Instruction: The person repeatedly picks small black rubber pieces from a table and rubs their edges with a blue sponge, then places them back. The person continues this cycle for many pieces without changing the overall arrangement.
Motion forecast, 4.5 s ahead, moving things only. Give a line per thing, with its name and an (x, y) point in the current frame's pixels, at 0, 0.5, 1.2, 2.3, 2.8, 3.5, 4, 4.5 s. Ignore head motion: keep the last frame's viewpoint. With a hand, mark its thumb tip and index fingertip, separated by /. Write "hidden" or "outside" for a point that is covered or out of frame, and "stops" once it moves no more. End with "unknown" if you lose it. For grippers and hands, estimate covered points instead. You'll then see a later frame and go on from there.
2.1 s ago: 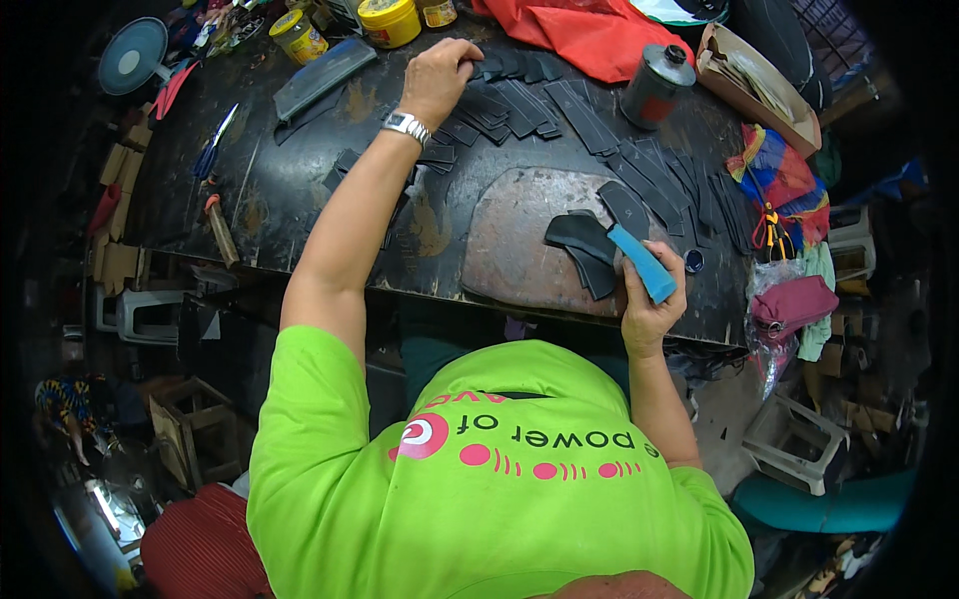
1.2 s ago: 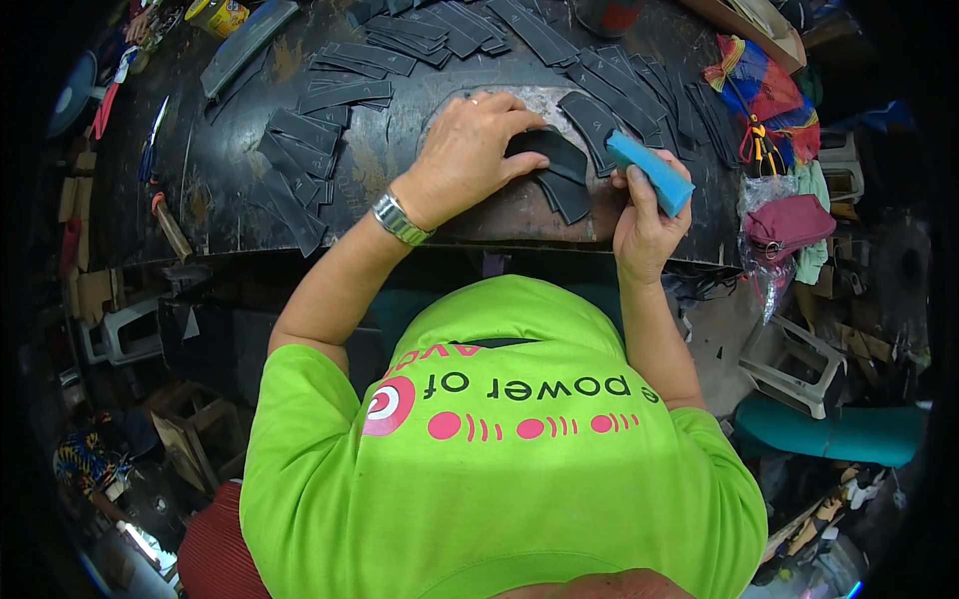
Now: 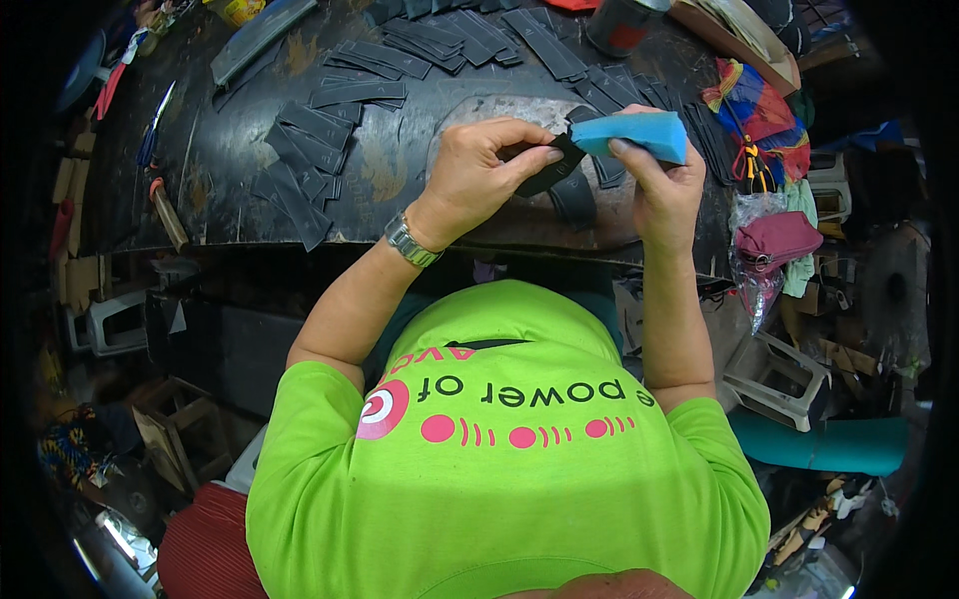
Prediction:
blue sponge: (632, 136) (629, 141) (627, 156) (620, 169) (624, 175) (623, 181) (634, 175) (633, 173)
black rubber piece: (551, 165) (547, 161) (551, 143) (532, 114) (465, 42) (378, 9) hidden hidden
black rubber piece: (574, 201) (574, 201) (574, 201) (574, 201) (574, 201) (574, 201) (574, 201) (568, 178)
left hand: (550, 156)/(548, 141) (541, 150)/(540, 139) (543, 149)/(545, 139) (512, 117)/(517, 119) (458, 55)/(455, 47) outside (443, 30)/(447, 22) (550, 184)/(540, 153)
right hand: (616, 141)/(625, 114) (617, 148)/(622, 123) (618, 160)/(618, 138) (607, 171)/(619, 147) (604, 173)/(621, 156) (605, 182)/(623, 165) (617, 175)/(638, 158) (615, 172)/(634, 154)

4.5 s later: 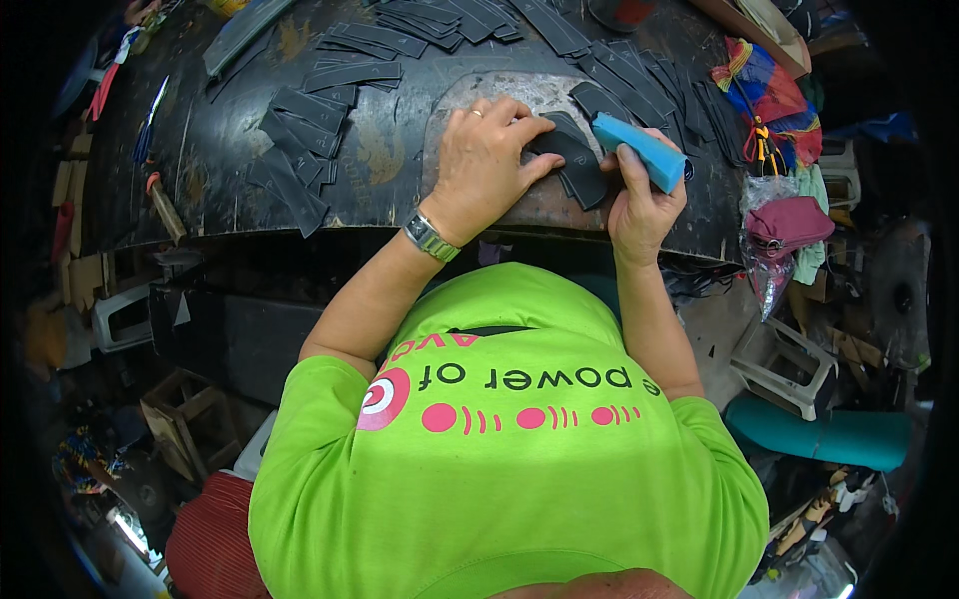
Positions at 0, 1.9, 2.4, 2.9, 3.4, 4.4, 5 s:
black rubber piece: (571, 156) (548, 144) (546, 142) (541, 131) (530, 107) outside hidden
left hand: (553, 163)/(543, 131) (544, 136)/(540, 127) (546, 146)/(547, 134) (532, 129)/(532, 124) (518, 113)/(520, 130) outside outside
right hand: (621, 150)/(641, 131) (616, 159)/(620, 132) (621, 164)/(624, 139) (624, 157)/(627, 128) stops

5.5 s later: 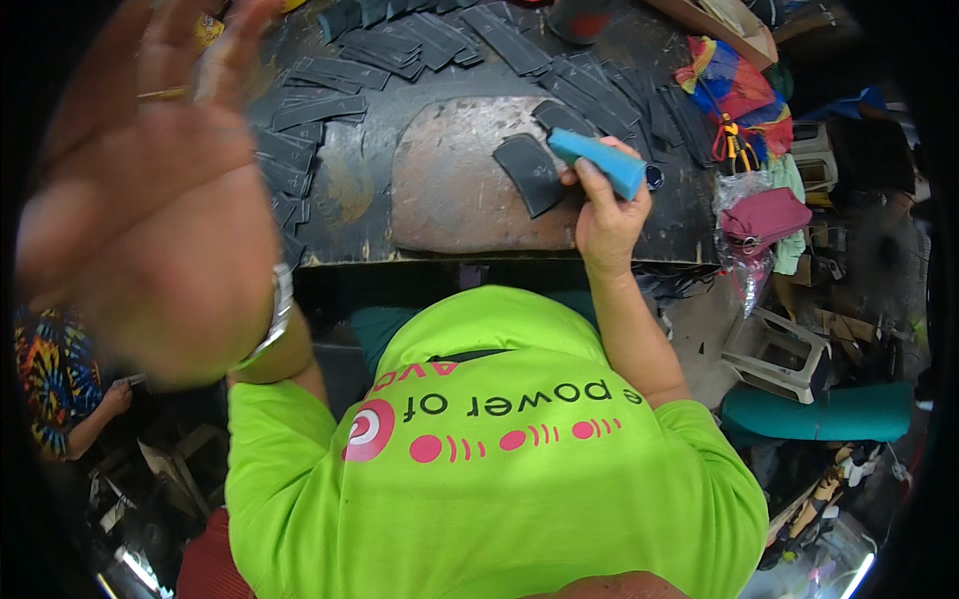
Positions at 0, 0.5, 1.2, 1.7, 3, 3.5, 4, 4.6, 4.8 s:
blue sponge: (598, 162) (590, 158) (605, 153) (580, 169) (588, 177) (591, 176) (584, 178) (579, 177) (585, 169)
black rubber piece: (529, 171) (524, 160) (512, 184) (514, 179) (502, 162) (495, 148) (490, 133) (450, 104) (351, 41)
left hand: (100, 222)/(150, 98) (521, 185)/(508, 149) (514, 189)/(517, 171) (512, 188)/(509, 172) (502, 171)/(505, 161) (485, 149)/(486, 153) (459, 127)/(468, 145) (429, 107)/(432, 115) (349, 55)/(351, 35)
right hand: (582, 162)/(597, 141) (577, 159)/(589, 136) (596, 159)/(599, 133) (563, 178)/(571, 149) (574, 182)/(578, 158) (575, 181)/(583, 155) (566, 184)/(578, 154) (562, 180)/(577, 153) (568, 173)/(582, 149)

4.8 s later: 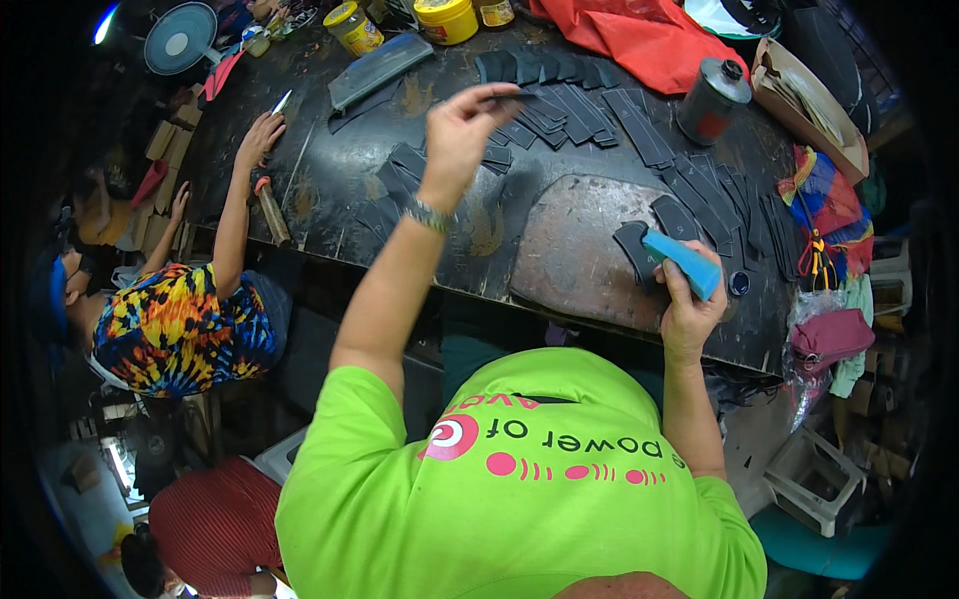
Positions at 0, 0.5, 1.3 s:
blue sponge: (683, 264) (688, 265) (705, 261)
black rubber piece: (509, 97) (474, 72) hidden
left hand: (506, 110)/(510, 92) (453, 77)/(478, 66) (631, 253)/(624, 231)
right hand: (669, 264)/(685, 246) (674, 265)/(689, 246) (687, 261)/(705, 242)

